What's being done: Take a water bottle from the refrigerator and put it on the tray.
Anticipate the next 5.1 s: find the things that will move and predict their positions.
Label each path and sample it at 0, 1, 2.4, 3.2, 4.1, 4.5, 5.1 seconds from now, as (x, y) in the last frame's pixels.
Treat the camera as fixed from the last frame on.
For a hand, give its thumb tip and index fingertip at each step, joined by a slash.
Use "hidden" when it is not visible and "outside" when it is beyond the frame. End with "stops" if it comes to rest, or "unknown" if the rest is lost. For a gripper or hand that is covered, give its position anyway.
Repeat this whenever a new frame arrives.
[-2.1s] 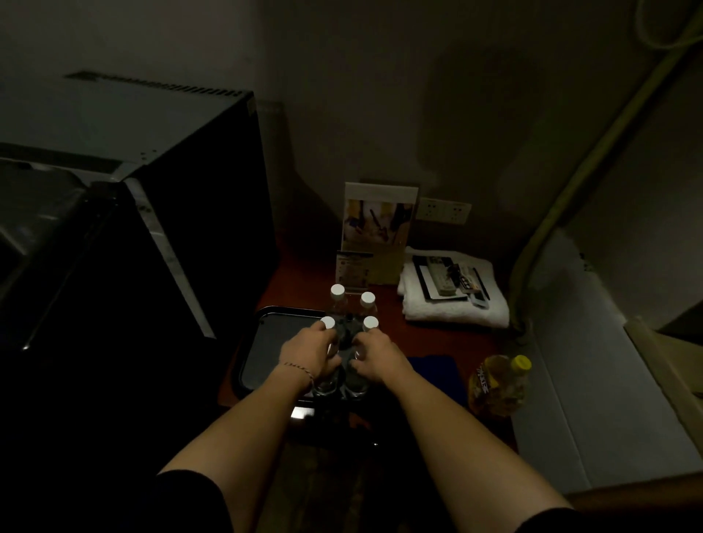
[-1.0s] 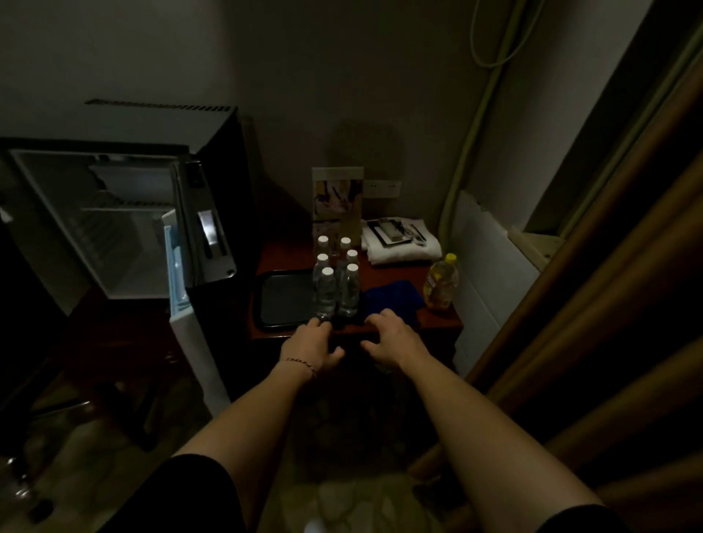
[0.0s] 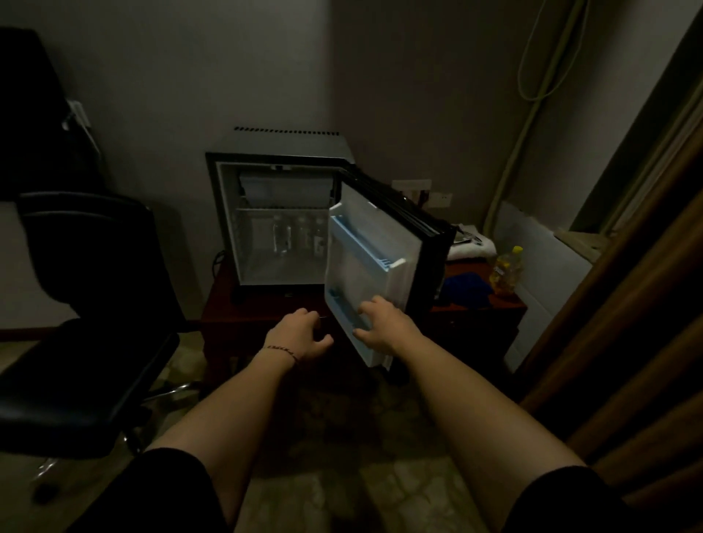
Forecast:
clear water bottle with white cap: (303, 234) (303, 234) (297, 237) (282, 266) (373, 381) (442, 386) (482, 306)
clear water bottle with white cap: (320, 238) (320, 238) (315, 244) (302, 266) (413, 381) (469, 378) (508, 309)
left hand: (333, 335)/(320, 326) (289, 248)/(281, 241) (301, 227)/(302, 223) (292, 245)/(292, 239) (394, 362)/(393, 349) (465, 363)/(465, 349) (496, 284)/(489, 276)
right hand: (352, 329)/(358, 311) (292, 246)/(298, 237) (308, 229)/(314, 221) (299, 244)/(305, 239) (412, 350)/(416, 340) (473, 345)/(474, 338) (509, 284)/(508, 278)

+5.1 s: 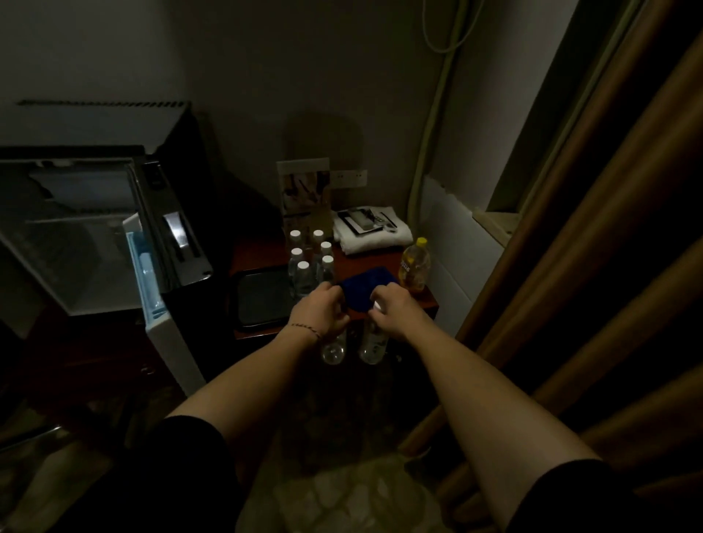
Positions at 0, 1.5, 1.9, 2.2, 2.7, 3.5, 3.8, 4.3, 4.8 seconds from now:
clear water bottle with white cap: (334, 343) (267, 267) (267, 270) (264, 271) (260, 269) (260, 269) (260, 269) (260, 269) hidden
clear water bottle with white cap: (373, 340) (282, 257) (282, 262) (283, 263) (283, 260) (283, 260) (283, 260) (283, 260) hidden
left hand: (350, 313)/(344, 302) (266, 244)/(259, 239) (264, 243)/(257, 239) (263, 246)/(254, 239) (271, 235)/(256, 222) (327, 301)/(312, 290) (336, 335)/(320, 320) (280, 456)/(260, 440) (95, 467)/(80, 440)
right hand: (369, 310)/(371, 301) (271, 238)/(271, 233) (271, 244)/(272, 240) (273, 245)/(271, 239) (279, 235)/(276, 224) (328, 298)/(333, 285) (345, 327)/(350, 312) (294, 444)/(297, 412) (98, 456)/(115, 421)

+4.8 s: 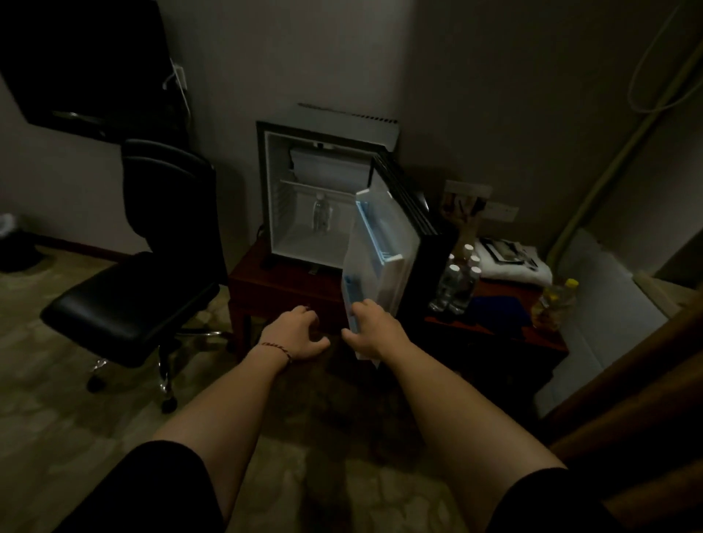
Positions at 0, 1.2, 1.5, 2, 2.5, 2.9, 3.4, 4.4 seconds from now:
clear water bottle with white cap: (322, 213) (322, 213) (322, 213) (322, 213) (320, 222) (318, 224) (299, 238) (286, 311)
left hand: (330, 336)/(318, 319) (292, 227)/(289, 219) (301, 219)/(302, 210) (322, 214)/(324, 192) (328, 212)/(327, 196) (321, 212)/(324, 205) (308, 218)/(308, 215) (303, 289)/(305, 282)
right hand: (341, 327)/(348, 313) (303, 220)/(312, 214) (308, 223)/(319, 217) (318, 240)/(328, 234) (321, 243)/(333, 238) (319, 244)/(331, 239) (309, 230)/(319, 230) (305, 300)/(324, 291)

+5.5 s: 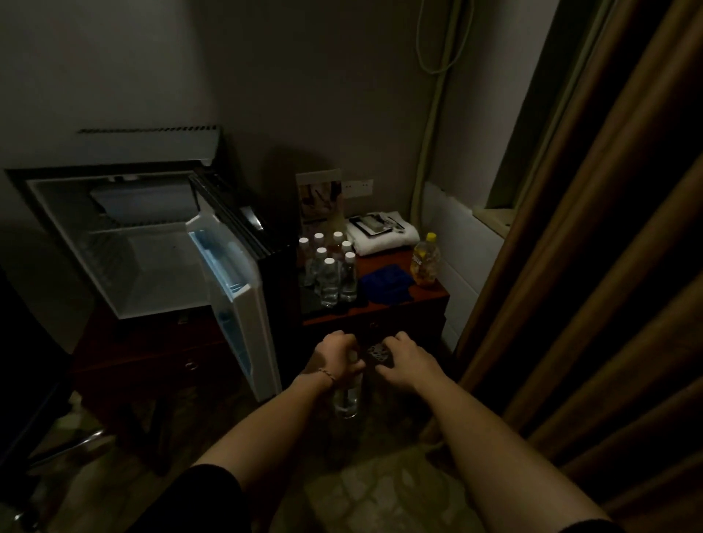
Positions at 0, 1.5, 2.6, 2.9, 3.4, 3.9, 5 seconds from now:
clear water bottle with white cap: (306, 262) (306, 262) (306, 262) (289, 254) (290, 253) (290, 240) (359, 273)
clear water bottle with white cap: (319, 244) (319, 244) (319, 244) (319, 244) (310, 244) (309, 229) (391, 260)
clear water bottle with white cap: (348, 390) (303, 283) stops
left hand: (361, 358)/(357, 348) (304, 254)/(301, 250) (293, 253)/(280, 242) (292, 251)/(280, 244) (290, 248)/(284, 244) (288, 231)/(282, 226) (354, 250)/(346, 245)
right hand: (377, 365)/(383, 342) (324, 234)/(322, 227) (300, 247)/(296, 238) (297, 247)/(296, 239) (300, 249)/(300, 243) (299, 229)/(299, 226) (369, 254)/(365, 250)

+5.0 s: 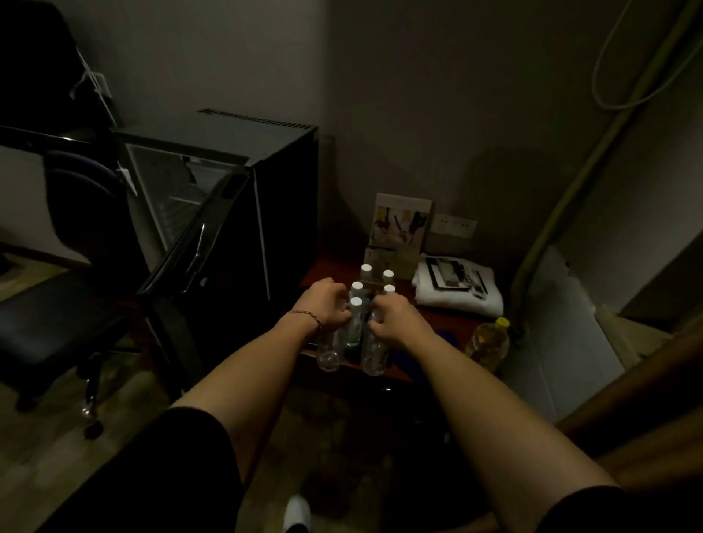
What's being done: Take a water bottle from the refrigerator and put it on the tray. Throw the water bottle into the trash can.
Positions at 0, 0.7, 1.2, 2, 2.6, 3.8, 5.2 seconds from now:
clear water bottle with white cap: (330, 345) (197, 483) (10, 469) (7, 286) outside outside outside
clear water bottle with white cap: (375, 348) (248, 455) (82, 457) (73, 285) (17, 246) outside outside
left hand: (350, 310)/(347, 299) (237, 429)/(241, 410) (69, 418)/(76, 399) (40, 271)/(42, 264) outside outside outside
right hand: (369, 322)/(369, 314) (251, 415)/(255, 401) (100, 421)/(98, 404) (76, 267)/(80, 261) (22, 235)/(26, 230) outside outside

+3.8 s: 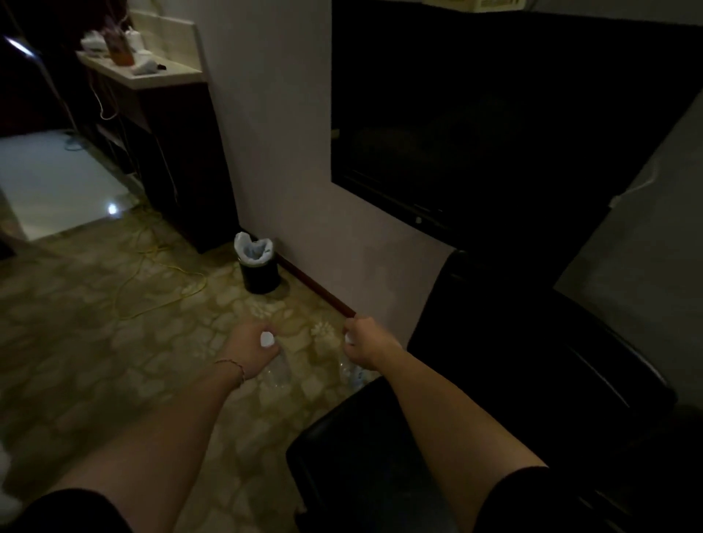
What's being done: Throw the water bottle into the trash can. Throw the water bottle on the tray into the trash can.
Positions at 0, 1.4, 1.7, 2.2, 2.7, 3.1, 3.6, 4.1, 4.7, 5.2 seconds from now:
clear water bottle with white cap: (275, 363) (226, 193) (233, 204) (249, 243) (252, 247) hidden hidden hidden hidden hidden
clear water bottle with white cap: (351, 368) (246, 192) (247, 201) (256, 242) (259, 246) hidden hidden hidden hidden hidden
left hand: (275, 347)/(273, 339) (227, 192)/(227, 190) (235, 201)/(235, 199) (250, 237)/(250, 237) (250, 242)/(250, 241) (241, 209)/(238, 210) (238, 149)/(236, 150) (256, 145)/(258, 146) (276, 195)/(286, 193) (265, 283)/(287, 276)
right hand: (350, 340)/(349, 338) (247, 185)/(250, 186) (247, 196)/(249, 195) (255, 235)/(256, 235) (256, 242)/(258, 241) (251, 207)/(254, 206) (241, 152)/(248, 151) (265, 153)/(276, 153) (288, 208)/(307, 209) (274, 305)/(298, 309)

